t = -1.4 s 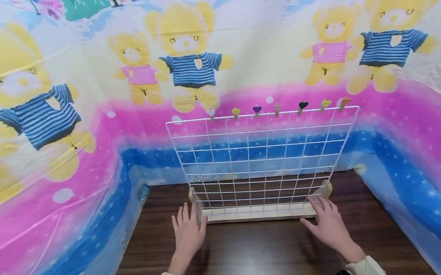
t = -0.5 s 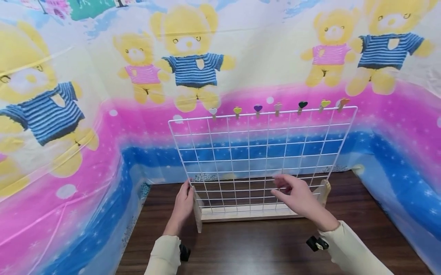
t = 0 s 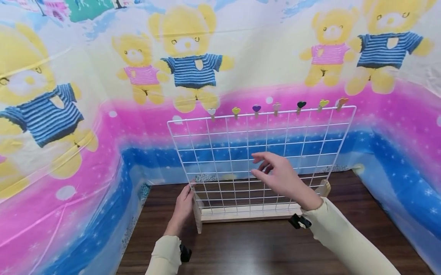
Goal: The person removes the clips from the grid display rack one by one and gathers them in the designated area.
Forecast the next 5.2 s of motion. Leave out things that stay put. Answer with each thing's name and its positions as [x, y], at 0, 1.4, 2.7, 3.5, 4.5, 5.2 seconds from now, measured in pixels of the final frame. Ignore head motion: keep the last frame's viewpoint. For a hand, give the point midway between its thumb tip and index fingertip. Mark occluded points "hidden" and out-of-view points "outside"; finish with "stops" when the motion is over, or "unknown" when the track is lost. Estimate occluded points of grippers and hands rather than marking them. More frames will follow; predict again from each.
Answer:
white heart clip: [212, 113] [212, 113] [213, 115] [218, 134] [231, 193] [232, 217]
right hand: [245, 163] [208, 116] [206, 116] [212, 134] [225, 189] [226, 211]

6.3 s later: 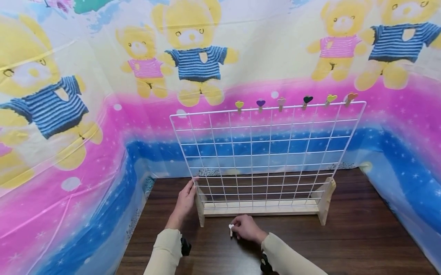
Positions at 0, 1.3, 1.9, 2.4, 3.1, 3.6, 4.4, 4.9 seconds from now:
right hand: [227, 223] [225, 223] [228, 214] [232, 197] [237, 163] [236, 133] [232, 105] [230, 107]

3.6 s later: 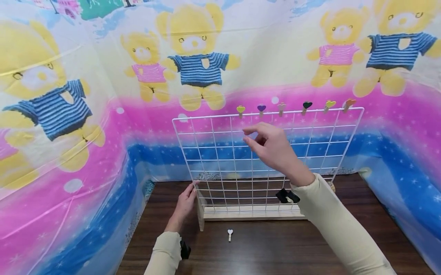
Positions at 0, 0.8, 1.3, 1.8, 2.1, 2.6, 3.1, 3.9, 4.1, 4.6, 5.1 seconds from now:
yellow heart clip: [240, 111] [240, 111] [241, 111] [242, 113] [243, 113] [244, 132] [245, 159] [245, 196] [245, 202] [245, 213] [245, 223]
right hand: [238, 137] [234, 110] [232, 111] [233, 113] [234, 114] [237, 132] [236, 158] [238, 192] [238, 198] [238, 209] [239, 217]

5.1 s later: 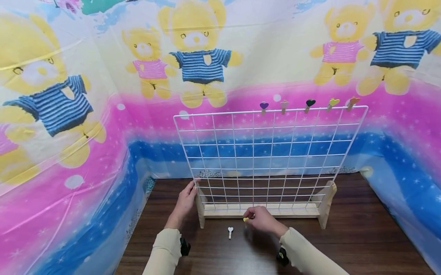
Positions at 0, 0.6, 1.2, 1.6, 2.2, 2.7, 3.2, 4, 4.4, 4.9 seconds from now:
yellow heart clip: [245, 221] [245, 226] [244, 230] stops
right hand: [239, 215] [239, 220] [238, 224] [237, 223] [237, 222] [237, 222] [244, 210] [249, 182] [251, 162] [254, 135]

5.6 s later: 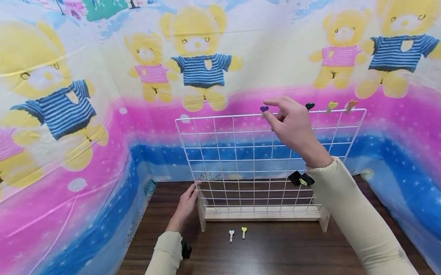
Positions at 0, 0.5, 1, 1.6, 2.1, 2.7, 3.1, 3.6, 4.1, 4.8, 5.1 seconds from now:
purple heart clip: [264, 110] [264, 110] [264, 112] [265, 113] [268, 116] [262, 158] [257, 182] [254, 205] [254, 219] [253, 227] [253, 229]
right hand: [256, 109] [255, 109] [255, 112] [256, 113] [259, 116] [254, 157] [249, 180] [246, 201] [247, 215] [246, 222] [246, 224]

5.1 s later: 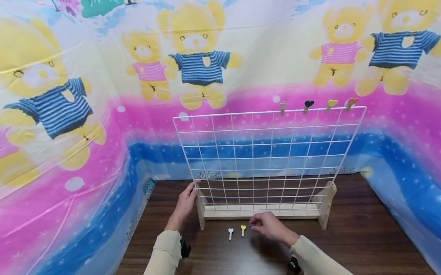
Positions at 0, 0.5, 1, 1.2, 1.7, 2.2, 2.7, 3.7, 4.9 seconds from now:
right hand: [245, 222] [245, 224] [245, 224] [245, 224] [245, 224] [246, 224] [253, 218] [268, 186] [280, 126]

